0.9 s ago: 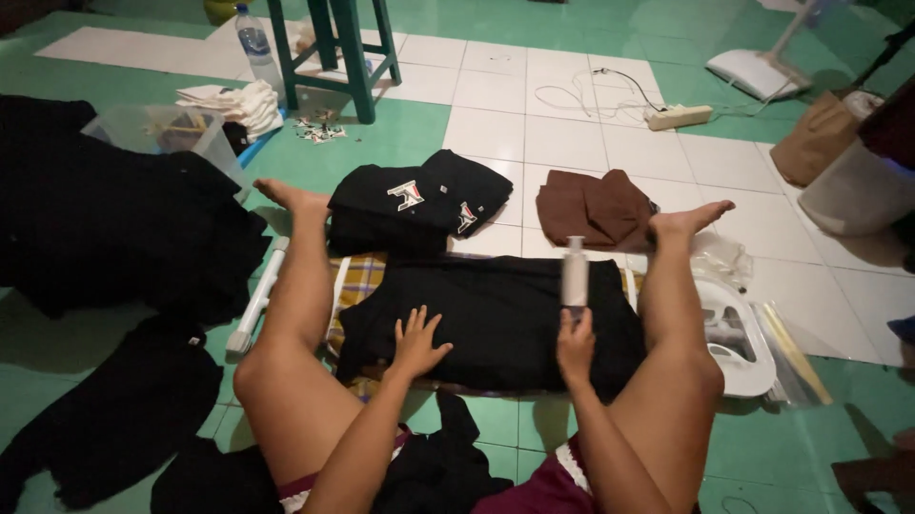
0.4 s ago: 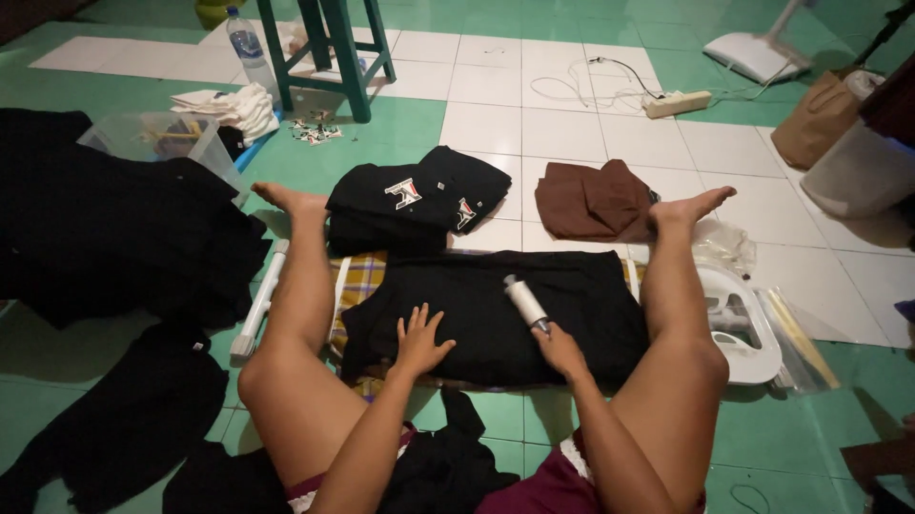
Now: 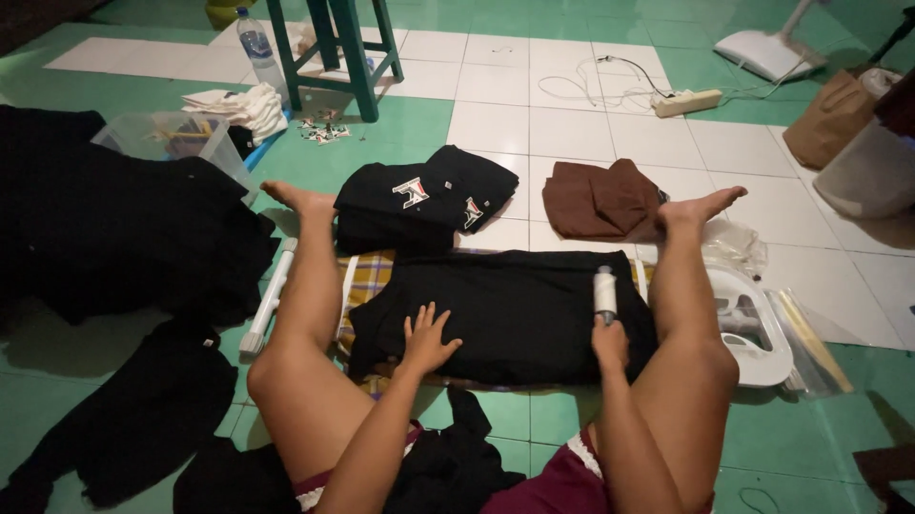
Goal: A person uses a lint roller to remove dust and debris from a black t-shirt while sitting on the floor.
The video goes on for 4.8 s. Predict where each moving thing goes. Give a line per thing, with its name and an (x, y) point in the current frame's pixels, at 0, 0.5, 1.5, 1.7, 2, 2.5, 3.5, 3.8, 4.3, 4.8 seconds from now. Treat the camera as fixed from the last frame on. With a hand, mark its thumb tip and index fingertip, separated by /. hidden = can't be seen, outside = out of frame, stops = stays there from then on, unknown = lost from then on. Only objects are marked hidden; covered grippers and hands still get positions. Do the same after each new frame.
white lint roller: (605, 296) (562, 277) (608, 289) (609, 269) (515, 299) (547, 300) (516, 312) (558, 295) (617, 272) (502, 317)
right hand: (599, 316)/(604, 326) (558, 310)/(561, 310) (599, 312)/(607, 319) (594, 301)/(609, 302) (529, 328)/(539, 320) (551, 323)/(558, 329) (525, 337)/(536, 337) (558, 321)/(568, 326) (600, 300)/(608, 306) (517, 343)/(524, 340)

